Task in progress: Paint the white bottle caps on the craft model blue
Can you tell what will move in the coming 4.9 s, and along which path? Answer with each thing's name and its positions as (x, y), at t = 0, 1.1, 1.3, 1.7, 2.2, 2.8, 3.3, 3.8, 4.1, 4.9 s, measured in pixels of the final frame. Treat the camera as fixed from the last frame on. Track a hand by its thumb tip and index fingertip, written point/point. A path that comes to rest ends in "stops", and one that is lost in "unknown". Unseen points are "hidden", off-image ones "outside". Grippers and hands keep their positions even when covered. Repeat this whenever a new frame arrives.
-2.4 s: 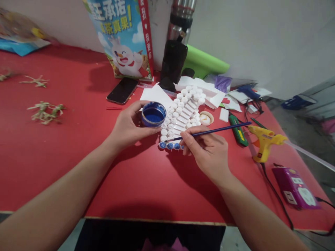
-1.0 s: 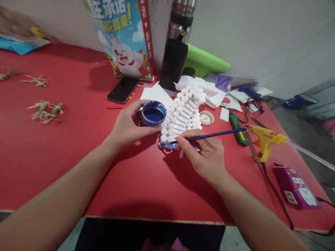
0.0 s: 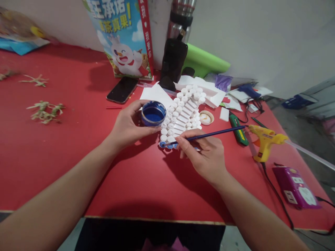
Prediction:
blue paint jar: (153, 114) (154, 113) (154, 113) (154, 113) (154, 114) (154, 113) (153, 113) (153, 113) (153, 114) (158, 120)
blue paintbrush: (207, 135) (208, 136) (204, 138) (203, 138) (211, 134) (206, 136) (203, 136) (207, 134) (204, 135) (242, 122)
left hand: (167, 130)/(156, 107) (167, 130)/(156, 108) (166, 129)/(156, 108) (165, 129)/(156, 107) (166, 130)/(156, 108) (167, 130)/(156, 107) (167, 130)/(156, 106) (166, 129)/(156, 107) (166, 129)/(156, 106) (167, 136)/(161, 112)
right hand: (178, 137)/(178, 145) (176, 139)/(176, 147) (175, 140)/(175, 146) (175, 141)/(175, 147) (179, 138)/(180, 145) (178, 139)/(178, 147) (176, 137)/(176, 143) (177, 137)/(177, 143) (177, 136)/(177, 143) (226, 114)/(220, 124)

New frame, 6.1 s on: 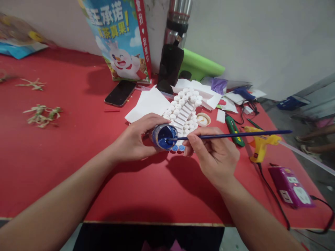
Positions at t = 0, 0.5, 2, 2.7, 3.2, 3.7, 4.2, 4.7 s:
blue paint jar: (165, 137) (164, 137) (151, 117) stops
blue paintbrush: (228, 135) (243, 133) (209, 133) (208, 133) (210, 133) (208, 133) (211, 131) (214, 129)
left hand: (166, 147)/(174, 127) (168, 147)/(173, 126) (162, 132)/(154, 110) stops
right hand: (188, 136)/(188, 140) (199, 132)/(199, 136) (184, 135)/(183, 141) (183, 135)/(183, 141) (185, 134)/(184, 141) (184, 135)/(183, 142) (187, 133)/(186, 141) (189, 132)/(187, 140)

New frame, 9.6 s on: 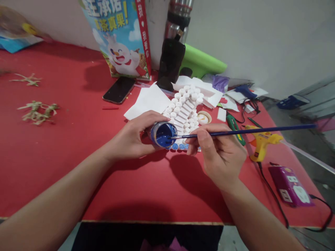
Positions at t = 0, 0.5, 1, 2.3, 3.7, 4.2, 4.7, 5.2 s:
blue paint jar: (164, 135) (157, 123) (151, 115) stops
blue paintbrush: (241, 132) (252, 130) (215, 129) (219, 127) (217, 126) stops
left hand: (168, 147)/(172, 126) (166, 138)/(161, 113) (162, 131)/(154, 106) stops
right hand: (198, 132)/(195, 137) (208, 125)/(204, 133) (188, 130)/(187, 138) (191, 128)/(190, 135) (190, 127)/(190, 136) (189, 128)/(189, 137) (187, 130)/(187, 138) (190, 128)/(190, 136)

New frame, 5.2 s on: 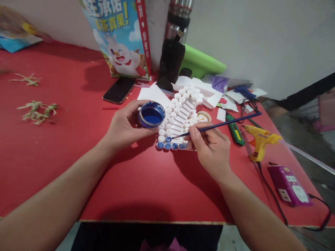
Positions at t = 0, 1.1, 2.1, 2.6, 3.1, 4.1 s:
right hand: (190, 127)/(189, 136) (187, 133)/(186, 138) stops

